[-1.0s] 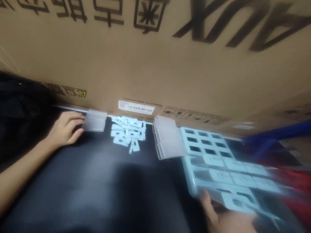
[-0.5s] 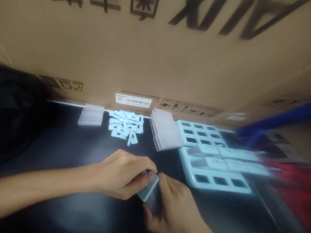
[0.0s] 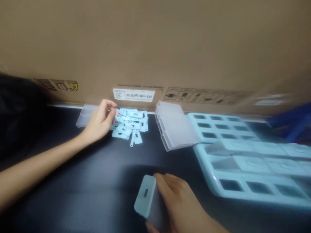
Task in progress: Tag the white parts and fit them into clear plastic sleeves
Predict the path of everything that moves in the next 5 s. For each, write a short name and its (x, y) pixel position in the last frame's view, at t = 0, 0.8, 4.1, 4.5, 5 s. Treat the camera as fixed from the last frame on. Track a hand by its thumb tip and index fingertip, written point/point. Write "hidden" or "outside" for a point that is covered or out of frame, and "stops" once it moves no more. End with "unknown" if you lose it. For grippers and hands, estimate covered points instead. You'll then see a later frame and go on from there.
clear plastic sleeve: (158, 210) (156, 212) (80, 137) stops
clear plastic sleeve: hidden hidden hidden (133, 215) (140, 201)
light blue slotted lid: (297, 168) hidden hidden (134, 184) (139, 177)
light blue plastic stick: hidden hidden hidden (141, 153) (143, 161)
left hand: (116, 112)/(115, 109) outside/(146, 194) (77, 147)/(80, 150) (128, 159)/(120, 164) (131, 159)/(151, 165)
right hand: (150, 219)/(154, 200) (145, 219)/(146, 192) (225, 231)/(227, 215) (139, 191)/(148, 181) (142, 190)/(148, 180)

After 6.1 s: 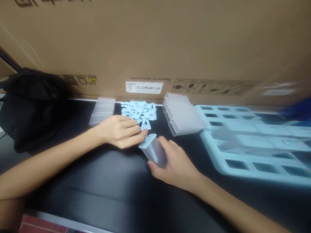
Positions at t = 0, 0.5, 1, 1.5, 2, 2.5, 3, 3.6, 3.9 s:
clear plastic sleeve: (156, 154) (157, 153) (156, 155) (160, 161) (158, 171) (153, 173) (153, 173) (152, 174) (156, 168)
light blue slotted lid: (148, 141) (148, 141) (148, 142) (153, 145) (144, 163) (131, 116) (134, 118) hidden hidden
light blue plastic stick: (151, 150) (124, 103) (132, 110) hidden hidden hidden hidden hidden hidden
left hand: (139, 134)/(146, 135) (123, 104)/(120, 106) (126, 111)/(131, 109) (152, 142)/(160, 132) (152, 182)/(152, 154) (136, 124)/(134, 119) (137, 122)/(137, 118) (133, 110)/(137, 98) (148, 175)/(166, 147)
right hand: (150, 161)/(158, 153) (151, 161)/(159, 154) (151, 160)/(159, 155) (154, 165)/(161, 157) (154, 180)/(160, 170) (155, 188)/(162, 174) (155, 189)/(160, 175) (154, 189)/(159, 175) (155, 182)/(154, 167)

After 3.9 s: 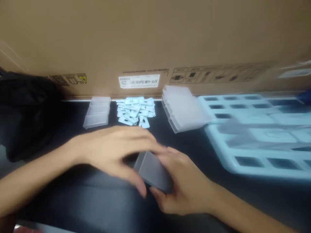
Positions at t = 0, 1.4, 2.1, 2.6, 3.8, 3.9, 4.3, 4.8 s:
clear plastic sleeve: (155, 172) (99, 101) (97, 100) stops
clear plastic sleeve: hidden (265, 144) (241, 157) (211, 174) (163, 165) (161, 176) (156, 182) (156, 173)
light blue slotted lid: (299, 136) (299, 136) (268, 138) (223, 142) (144, 133) (146, 140) (135, 152) (122, 92)
left hand: (145, 184)/(164, 149) (95, 104)/(96, 97) (92, 106)/(93, 100) (86, 99)/(88, 93) (156, 165)/(160, 130) (166, 203)/(165, 154) (141, 191)/(154, 169) (130, 125)/(129, 113)
right hand: (155, 188)/(153, 171) (249, 143)/(289, 158) unknown

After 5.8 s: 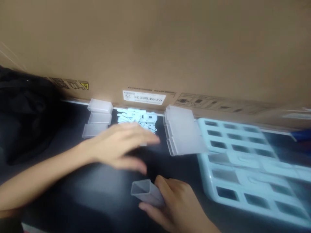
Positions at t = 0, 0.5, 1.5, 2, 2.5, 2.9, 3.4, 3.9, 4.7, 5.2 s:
clear plastic sleeve: (148, 194) (126, 143) (97, 118) stops
clear plastic sleeve: (225, 175) (225, 175) (225, 175) (225, 175) (225, 174) (240, 184) (159, 180) (158, 186) (154, 193) (150, 197)
light blue slotted lid: (252, 179) (252, 179) (252, 179) (252, 179) (252, 175) (278, 190) (152, 174) (151, 172) (143, 182) (139, 186)
light blue plastic stick: hidden hidden hidden hidden (255, 174) (281, 187) (148, 171) (142, 159) hidden hidden
left hand: (145, 166)/(156, 142) (113, 152)/(119, 142) (91, 125)/(91, 120) (89, 124)/(90, 118) (84, 121)/(89, 117) (87, 137)/(93, 134) (143, 191)/(152, 177) (138, 149)/(137, 148) (143, 210)/(156, 179) (138, 214)/(146, 185)
right hand: (143, 201)/(155, 196) (145, 188)/(159, 198) (143, 187)/(156, 199) (261, 193)/(285, 207) (212, 168)/(238, 195) (229, 174)/(241, 186) (147, 178)/(158, 169) (148, 185)/(162, 182) (144, 195)/(153, 185) (144, 201)/(149, 190)

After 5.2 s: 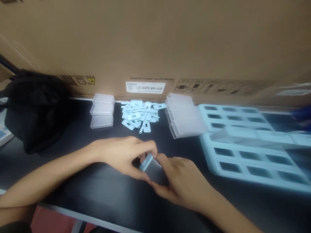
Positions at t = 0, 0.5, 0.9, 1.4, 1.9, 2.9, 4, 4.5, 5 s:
clear plastic sleeve: (157, 172) (165, 162) (166, 160) (166, 163) (169, 154) (162, 157) (97, 124) stops
clear plastic sleeve: hidden hidden hidden hidden hidden hidden hidden (295, 151) (288, 145)
light blue slotted lid: (146, 162) (150, 151) (154, 154) (156, 156) (144, 137) hidden hidden hidden hidden
light blue slotted lid: (301, 139) (301, 139) (301, 139) (301, 139) (301, 139) (301, 139) (301, 139) outside outside
left hand: (147, 183)/(153, 160) (157, 165)/(147, 146) (156, 157)/(152, 151) (157, 159)/(152, 153) (144, 140)/(134, 134) (148, 122)/(150, 114) (93, 128)/(92, 118) (93, 130)/(94, 121) (95, 132)/(96, 118)
right hand: (152, 177)/(156, 167) (156, 167)/(164, 160) (158, 163)/(166, 156) (157, 163)/(165, 158) (162, 159)/(170, 152) (156, 164)/(165, 154) (306, 144)/outside (261, 139)/(282, 159) (272, 140)/(289, 144)

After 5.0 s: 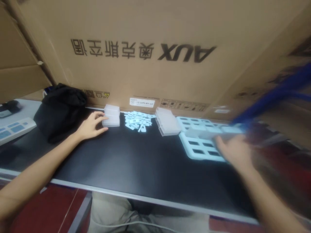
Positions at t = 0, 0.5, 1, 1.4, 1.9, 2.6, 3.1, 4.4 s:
clear plastic sleeve: (225, 137) (249, 139) (201, 143) (162, 147) (160, 148) (157, 154) (160, 152) (160, 151)
light blue slotted lid: (233, 131) (262, 133) (199, 136) (158, 139) (155, 142) (148, 147) (152, 146) (136, 120)
light blue plastic stick: hidden (265, 132) (197, 122) (148, 114) (146, 113) hidden hidden hidden
left hand: (107, 129)/(108, 120) (110, 127)/(110, 117) (134, 138)/(137, 121) (151, 112)/(149, 115) (146, 119)/(150, 114) (148, 152)/(161, 144) (152, 151)/(162, 143) (137, 118)/(138, 118)
right hand: (215, 133)/(226, 137) (229, 133)/(258, 133) unknown

